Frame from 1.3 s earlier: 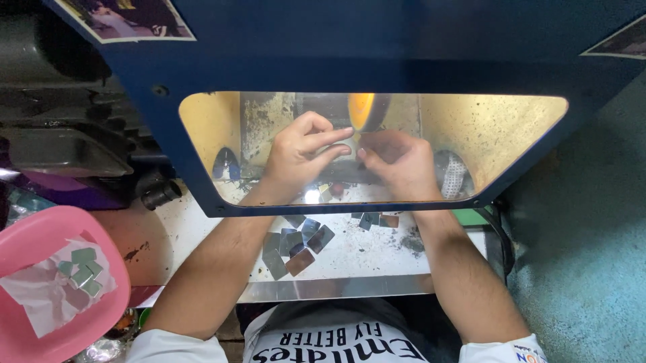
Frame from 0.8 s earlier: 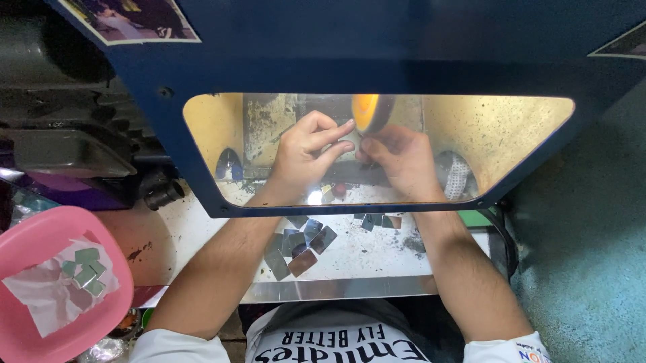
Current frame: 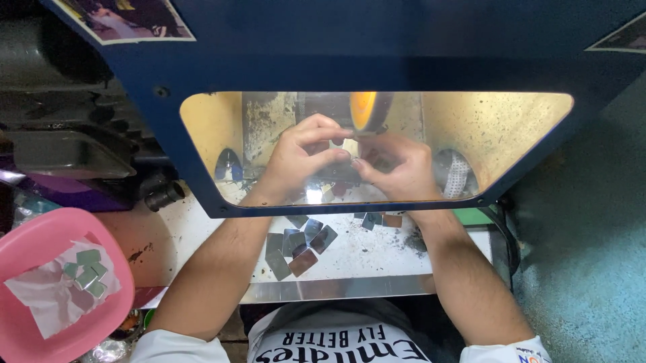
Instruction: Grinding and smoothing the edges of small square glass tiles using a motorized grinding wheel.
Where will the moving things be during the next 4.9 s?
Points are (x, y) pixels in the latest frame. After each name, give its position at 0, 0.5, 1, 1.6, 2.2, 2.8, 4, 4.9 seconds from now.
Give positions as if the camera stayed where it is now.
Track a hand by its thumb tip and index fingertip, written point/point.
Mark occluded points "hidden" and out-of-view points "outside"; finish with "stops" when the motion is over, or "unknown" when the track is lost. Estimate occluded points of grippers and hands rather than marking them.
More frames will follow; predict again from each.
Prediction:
small square glass tile: (350, 147) (354, 138) (349, 143) (348, 152) (348, 144) (357, 137) (354, 134) (354, 141)
left hand: (351, 153)/(352, 131) (349, 142)/(352, 121) (352, 160)/(353, 122) (344, 165)/(345, 126) (351, 156)/(351, 134) (352, 142)/(356, 125) (350, 139)/(352, 120) (347, 147)/(347, 127)
right hand: (350, 155)/(357, 142) (355, 140)/(361, 135) (347, 144)/(353, 140) (347, 162)/(358, 139) (348, 155)/(357, 143) (352, 140)/(359, 136) (354, 139)/(362, 134) (354, 148)/(362, 141)

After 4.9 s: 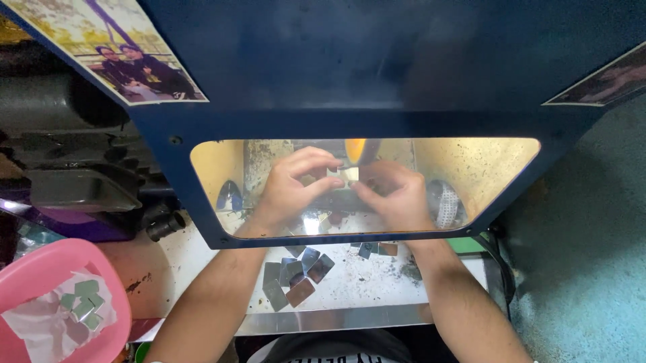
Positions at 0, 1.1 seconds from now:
small square glass tile: (349, 174) (334, 184)
left hand: (343, 181)/(343, 162) (328, 187)/(328, 171)

